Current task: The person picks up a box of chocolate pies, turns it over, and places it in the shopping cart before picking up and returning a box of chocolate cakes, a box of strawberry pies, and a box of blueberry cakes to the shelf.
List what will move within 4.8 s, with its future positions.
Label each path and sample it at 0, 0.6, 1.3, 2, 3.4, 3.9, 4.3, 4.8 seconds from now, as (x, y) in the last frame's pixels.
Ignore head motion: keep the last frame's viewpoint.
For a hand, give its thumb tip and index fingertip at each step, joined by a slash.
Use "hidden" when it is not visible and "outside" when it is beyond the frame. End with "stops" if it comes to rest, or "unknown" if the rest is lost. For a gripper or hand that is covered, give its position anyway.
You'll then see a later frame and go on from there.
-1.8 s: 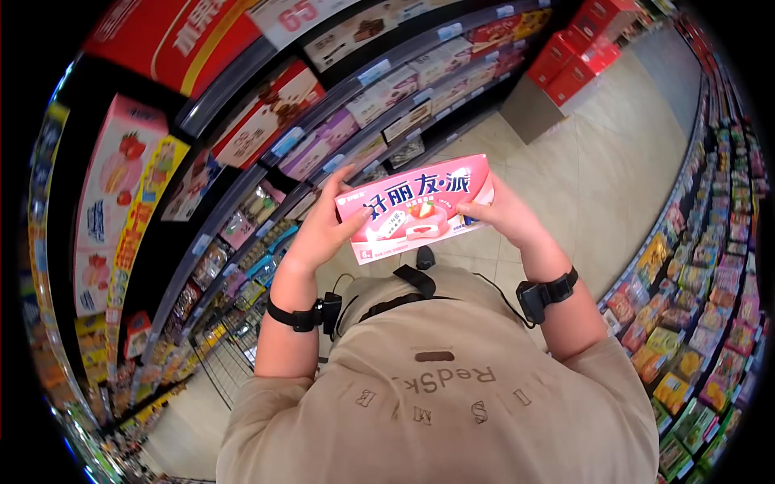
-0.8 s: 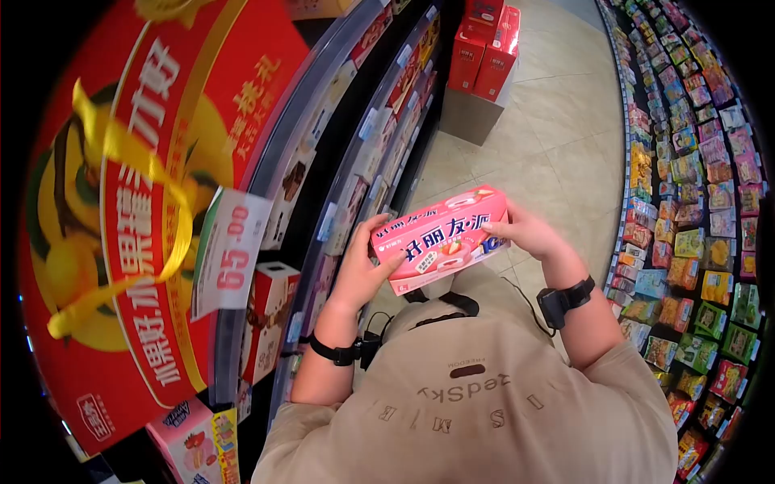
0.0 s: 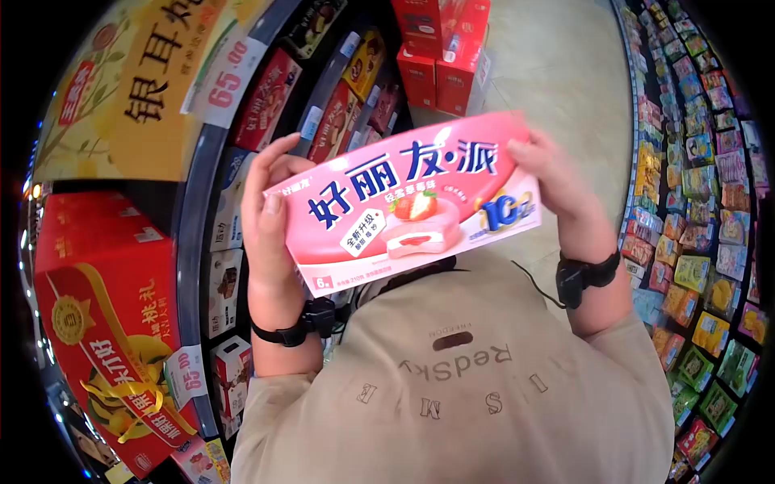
pink strawberry pie box: (407, 203) (464, 136) (337, 112) (298, 131) (289, 113) (289, 109) stops
left hand: (277, 186)/(295, 135) (348, 84)/(361, 65) (263, 111)/(273, 100) (280, 172)/(264, 157) (274, 156)/(264, 163) (284, 155)/(277, 166) (282, 192)/(271, 200) (338, 356)/(330, 352)
right hand: (503, 138)/(477, 127) (565, 99)/(533, 95) (404, 54)/(399, 68) (328, 90)/(328, 80) (314, 69)/(298, 65) (334, 64)/(319, 64) (349, 67)/(337, 73) (329, 202)/(326, 207)

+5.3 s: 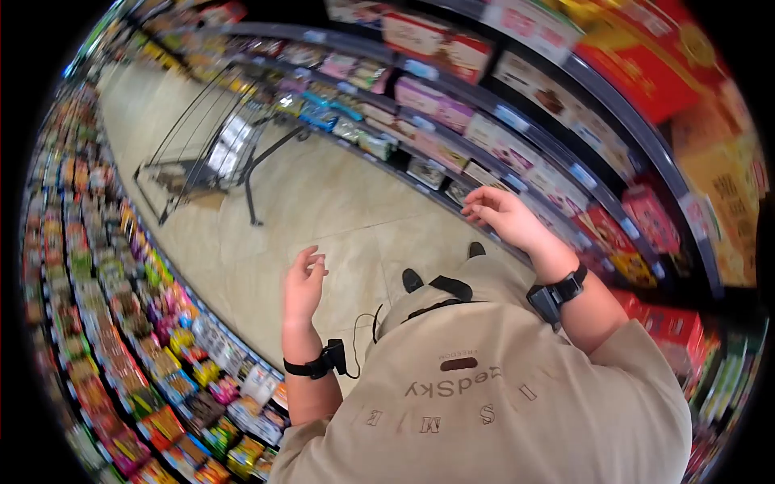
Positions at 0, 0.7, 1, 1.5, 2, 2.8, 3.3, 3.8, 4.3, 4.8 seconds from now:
white cake box: (232, 140) (232, 140) (232, 140) (232, 140) (232, 140) (232, 140) (232, 140) (232, 140) (241, 144) (242, 154)
left hand: (321, 257)/(316, 246) (274, 307)/(269, 300) (244, 258)/(241, 253) (209, 173)/(207, 172) (193, 158)/(193, 158) (152, 173)/(153, 174) (169, 160)/(172, 162) (202, 136)/(204, 139) (225, 130)/(224, 130) (221, 140)/(221, 142)
right hand: (474, 204)/(465, 202) (337, 193)/(331, 194) (309, 139)/(306, 143) (298, 78)/(295, 83) (281, 75)/(280, 80) (196, 95)/(197, 98) (199, 95)/(202, 100) (231, 115)/(238, 118) (241, 127)/(250, 124) (238, 134)/(245, 134)

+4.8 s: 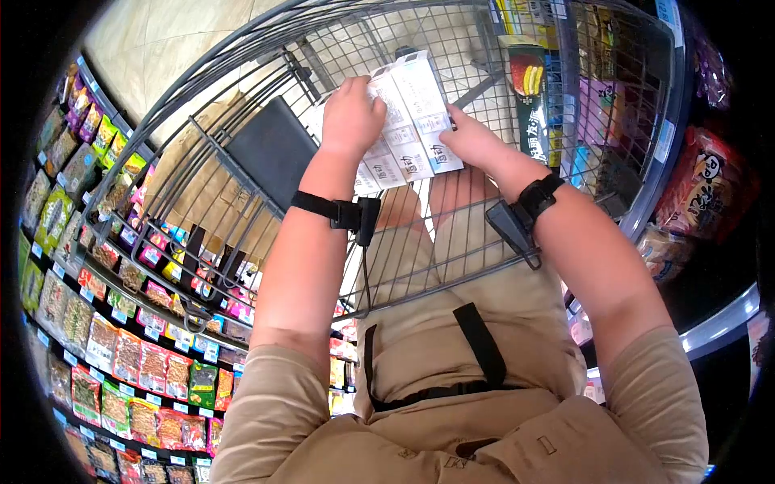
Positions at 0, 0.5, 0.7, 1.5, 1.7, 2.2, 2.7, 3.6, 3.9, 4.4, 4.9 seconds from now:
dark green chocolate pie box: (530, 103) (530, 103) (530, 103) (515, 102) (513, 100) (501, 105) (492, 93) (476, 329) (493, 335) (491, 359) (534, 420)
white and blue cake box: (427, 113) (427, 114) (437, 133) stops
white cake box: (400, 125) (400, 125) (394, 88) stops
left hand: (378, 96)/(367, 77) (376, 90)/(367, 64) (419, 76)/(416, 45) (500, 77)/(507, 36) (504, 79)/(507, 39) (527, 79)/(510, 43) (551, 95)/(528, 50) (450, 480)/outside (455, 463)/(487, 469) (467, 451)/(488, 451) (472, 436)/(487, 434)
right hand: (442, 133)/(444, 104) (448, 159)/(451, 135) (486, 155)/(482, 143) (531, 149)/(525, 148) (530, 146)/(521, 149) (531, 149)/(521, 150) (526, 207)/(522, 203) (466, 455)/(483, 451) (500, 448)/(523, 438) (483, 439)/(495, 433) (460, 428)/(468, 420)

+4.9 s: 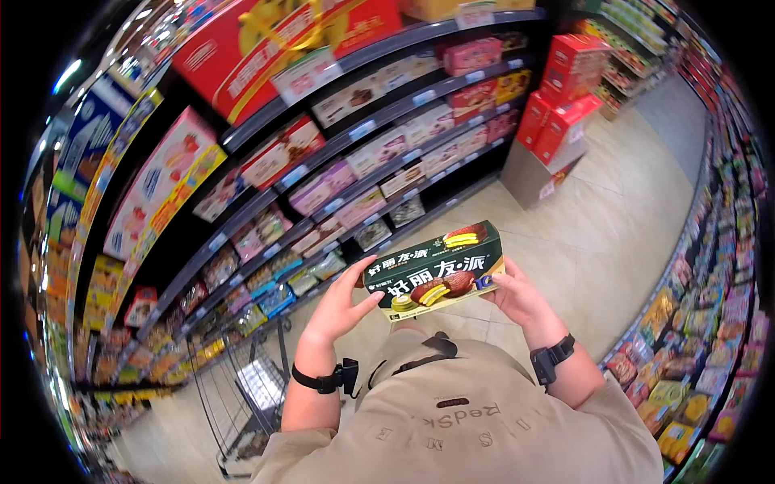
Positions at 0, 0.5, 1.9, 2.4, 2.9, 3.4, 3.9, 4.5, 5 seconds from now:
dark green chocolate pie box: (515, 41) (515, 41) (557, 74) (535, 40) (528, 39) (518, 46) (522, 41) (517, 47) (517, 47)
left hand: (380, 293)/(374, 255) (449, 189)/(448, 159) (547, 74)/(543, 61) (541, 42)/(529, 30) (531, 38)/(523, 26) (525, 40)/(517, 30) (539, 48)/(539, 42) (522, 72)/(520, 66) (473, 84)/(468, 77)
right hand: (494, 273)/(485, 253) (542, 204)/(536, 191) (590, 93)/(584, 91) (599, 99)/(590, 98) (596, 90)/(589, 90) unknown

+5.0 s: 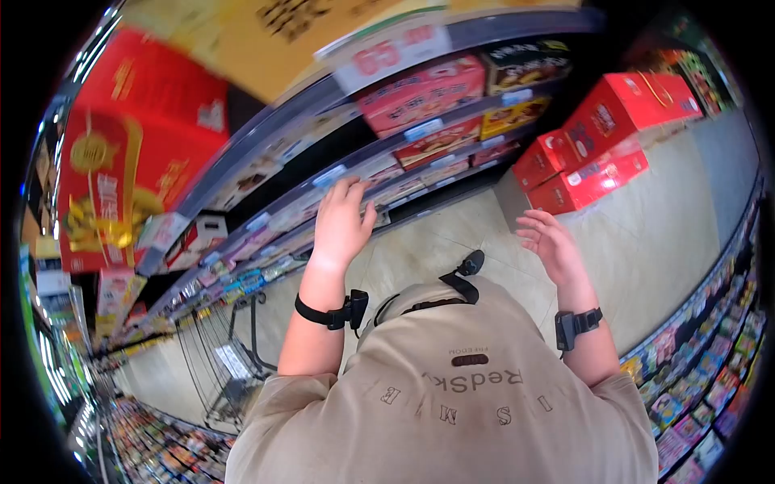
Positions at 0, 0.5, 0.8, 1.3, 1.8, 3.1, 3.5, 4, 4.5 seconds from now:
left hand: (370, 200)/(366, 181) (259, 332)/(251, 323) (246, 381)/(239, 375) (263, 424)/(258, 422) (250, 429)/(246, 428) (199, 400)/(196, 399) (197, 417)/(194, 416) (206, 415)/(205, 414) (204, 399)/(205, 397)
right hand: (541, 220)/(528, 210) (352, 284)/(347, 276) (276, 327)/(275, 322) (243, 355)/(246, 352) (213, 357)/(216, 358) (179, 338)/(182, 339) (171, 366)/(174, 366) (175, 370)/(179, 369) (173, 363)/(177, 363)

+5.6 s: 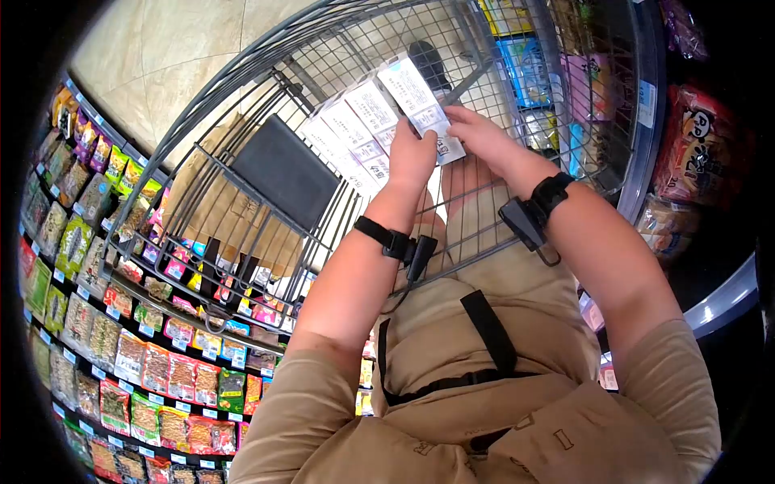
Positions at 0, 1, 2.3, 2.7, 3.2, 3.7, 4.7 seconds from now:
white and blue cake box: (420, 106) (443, 87) (380, 433) (421, 426) (497, 369) (520, 372) (542, 399)
left hand: (430, 127)/(417, 117) (455, 102)/(423, 86) (306, 436)/(282, 405) (331, 425)/(334, 386) (454, 369)/(454, 343) (508, 383)/(505, 357) (546, 407)/(567, 399)
right hand: (447, 124)/(442, 109) (488, 106)/(481, 86) (494, 463)/(469, 419) (502, 462)/(491, 420) (540, 391)/(523, 373) (539, 387)/(525, 373) (525, 406)/(535, 393)

